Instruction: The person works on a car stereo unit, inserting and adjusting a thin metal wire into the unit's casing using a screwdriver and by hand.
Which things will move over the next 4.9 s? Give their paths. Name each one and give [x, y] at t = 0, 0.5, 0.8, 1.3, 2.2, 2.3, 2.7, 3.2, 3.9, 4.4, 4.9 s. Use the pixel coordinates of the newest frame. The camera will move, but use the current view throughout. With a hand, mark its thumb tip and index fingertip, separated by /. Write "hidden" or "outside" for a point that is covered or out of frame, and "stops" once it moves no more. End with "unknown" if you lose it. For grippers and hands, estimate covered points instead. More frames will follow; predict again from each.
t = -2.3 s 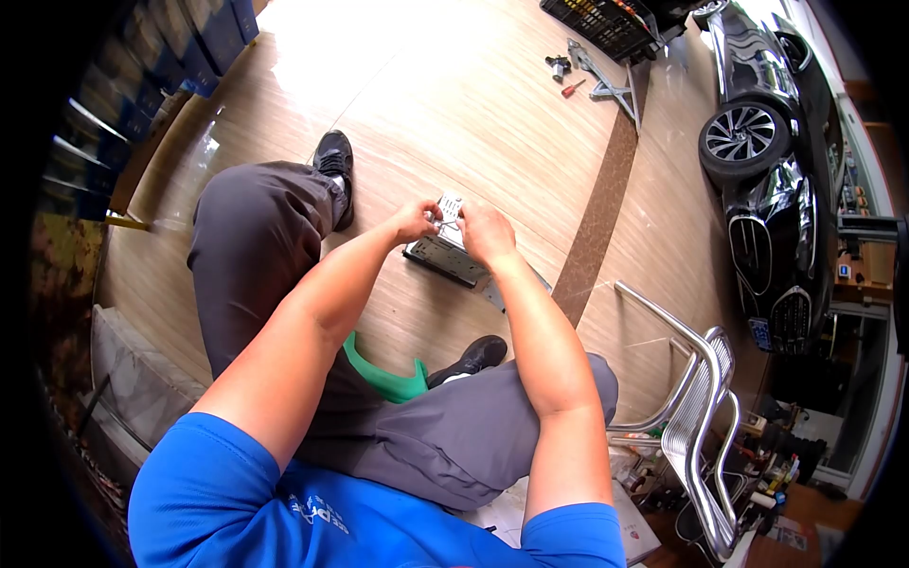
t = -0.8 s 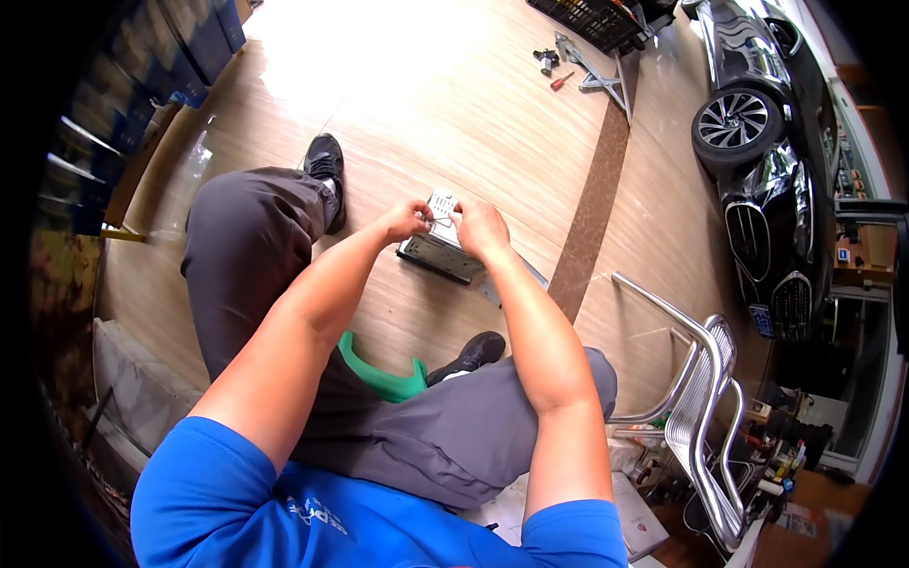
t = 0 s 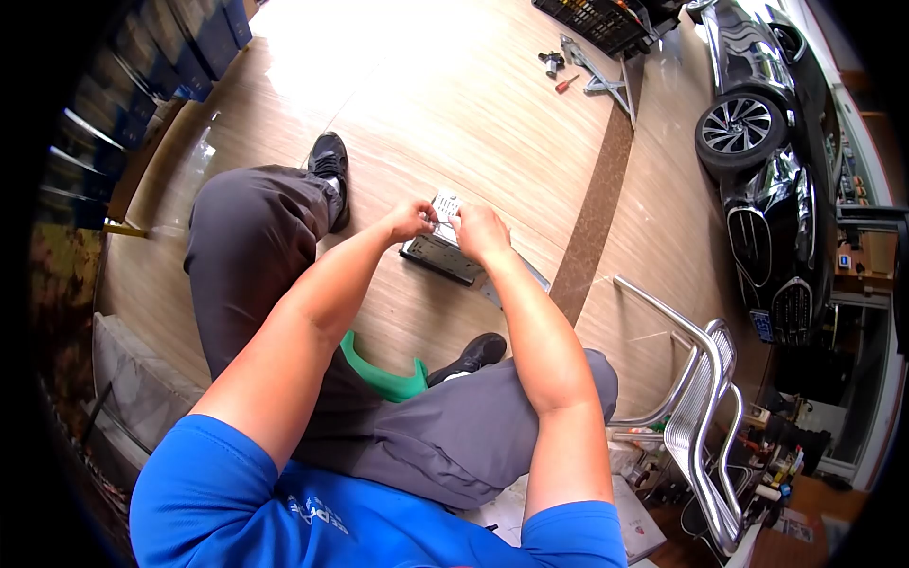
left hand: [432, 232]/[434, 224] [430, 230]/[433, 222] [431, 230]/[434, 223] [432, 232]/[437, 216] [431, 232]/[436, 196] [432, 232]/[437, 196] [430, 232]/[435, 197] [430, 232]/[434, 197] [430, 232]/[436, 196] [432, 231]/[435, 197] [430, 230]/[431, 212]

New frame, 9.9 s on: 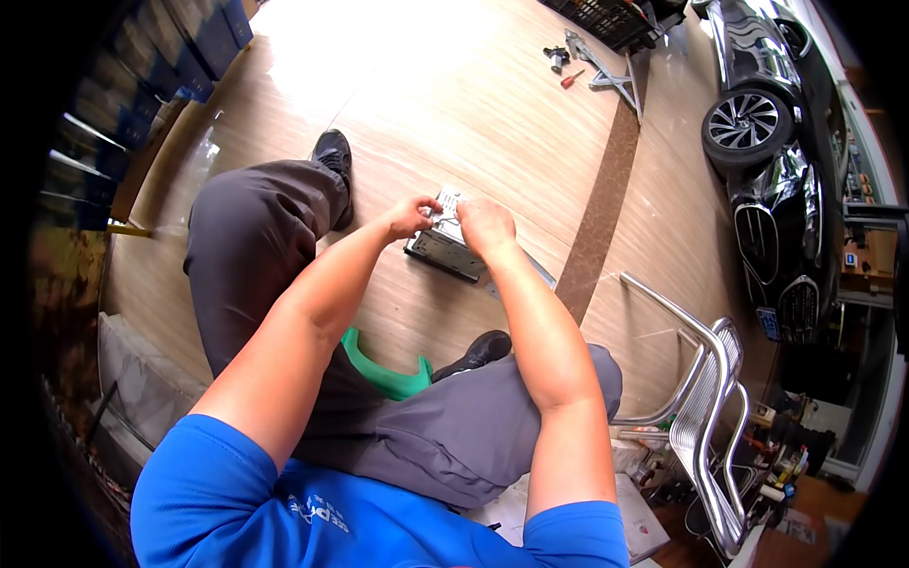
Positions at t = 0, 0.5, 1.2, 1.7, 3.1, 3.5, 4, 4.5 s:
thin screwdriver with dark handle: [454, 219] [456, 221] [540, 251] [550, 307] [527, 278] [526, 278] [522, 278] [536, 281]
left hand: [434, 225]/[442, 213] [433, 226]/[441, 213] [537, 174]/[539, 166] [500, 213]/[528, 182] [487, 137]/[507, 116] stops
right hand: [466, 216]/[464, 220] [457, 218]/[466, 221] [543, 255]/[547, 251] [550, 312]/[555, 308] [520, 283]/[522, 284] [519, 284]/[524, 285] [516, 281]/[522, 284] [527, 283]/[530, 285]

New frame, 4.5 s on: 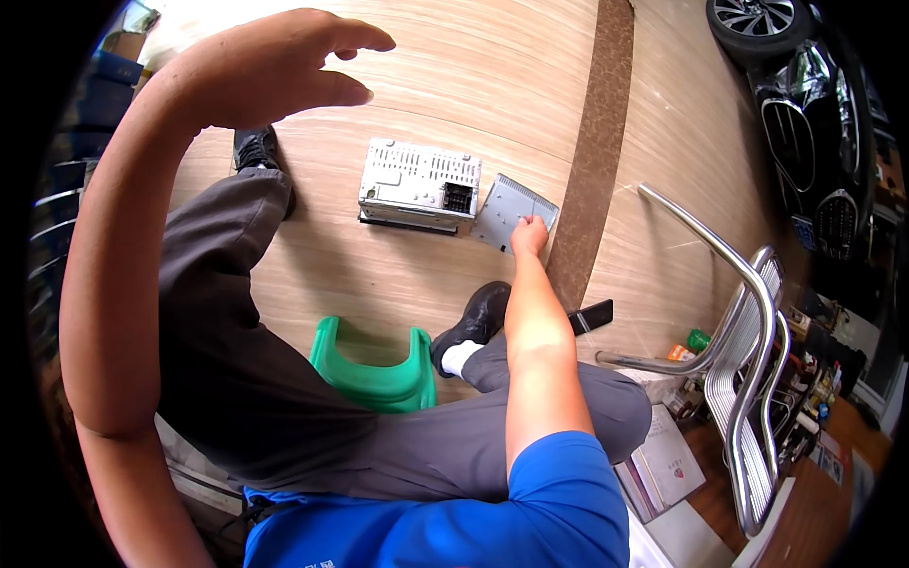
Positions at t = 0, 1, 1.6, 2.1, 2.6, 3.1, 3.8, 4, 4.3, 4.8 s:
thin screwdriver with dark handle: [533, 214] hidden [626, 139] [597, 121] [605, 109] [550, 104] [584, 104] [568, 108] [572, 100] [507, 111]
tiny metal screw: hidden hidden hidden hidden [555, 83] [537, 77] [513, 71] [508, 71] [505, 75] hidden
left hand: [350, 88]/[382, 40] [371, 87]/[407, 38] [537, 126]/[497, 107] [577, 98]/[513, 125] [559, 75]/[534, 125] [521, 49]/[517, 85] [511, 50]/[493, 102] [507, 49]/[494, 99] [498, 57]/[487, 102] [411, 111]/[399, 98]
right hand: [521, 218]/[525, 220] [538, 161]/[535, 161] [540, 132]/[540, 133] [539, 108]/[548, 106] [532, 113]/[574, 104] [530, 103]/[540, 82] [519, 91]/[525, 89] [515, 92]/[524, 87] [502, 91]/[514, 92] [474, 125]/[477, 133]

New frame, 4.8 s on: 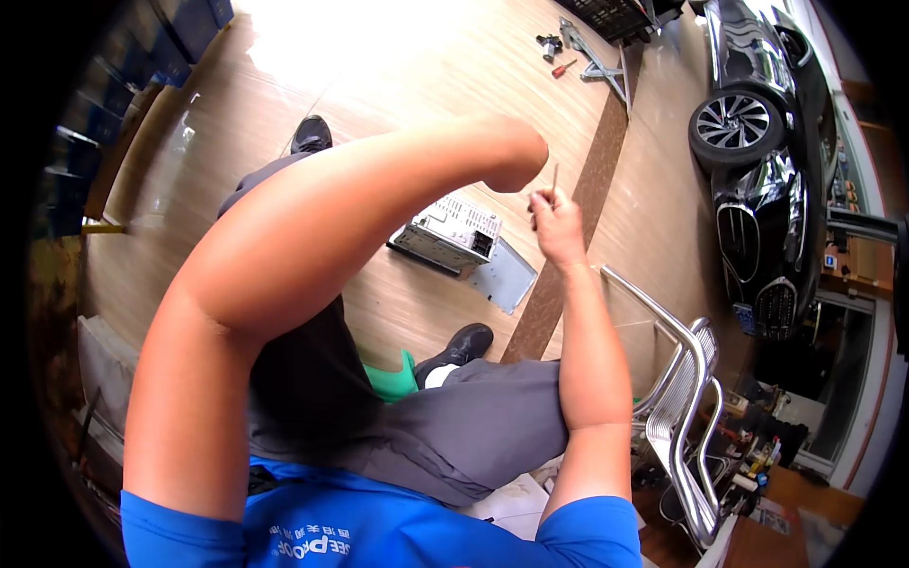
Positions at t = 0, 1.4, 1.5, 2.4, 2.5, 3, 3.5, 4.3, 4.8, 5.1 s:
thin screwdriver with dark handle: [552, 192] hidden hidden hidden hidden hidden hidden hidden hidden [419, 203]
left hand: [520, 177]/[510, 165] [493, 165]/[503, 168] [492, 163]/[498, 167] [520, 184]/[511, 172] [519, 187]/[521, 168] [522, 195]/[522, 176] [521, 194]/[518, 177] [521, 194]/[517, 177] [517, 189]/[525, 166] [521, 187]/[526, 166]
right hand: [531, 195]/[529, 200] [417, 207]/[412, 184] [414, 204]/[411, 181] [425, 219]/[423, 208] [423, 217]/[425, 213] [424, 217]/[422, 212] [426, 219]/[423, 213] [424, 218]/[421, 207] [425, 221]/[423, 211] [418, 213]/[430, 212]

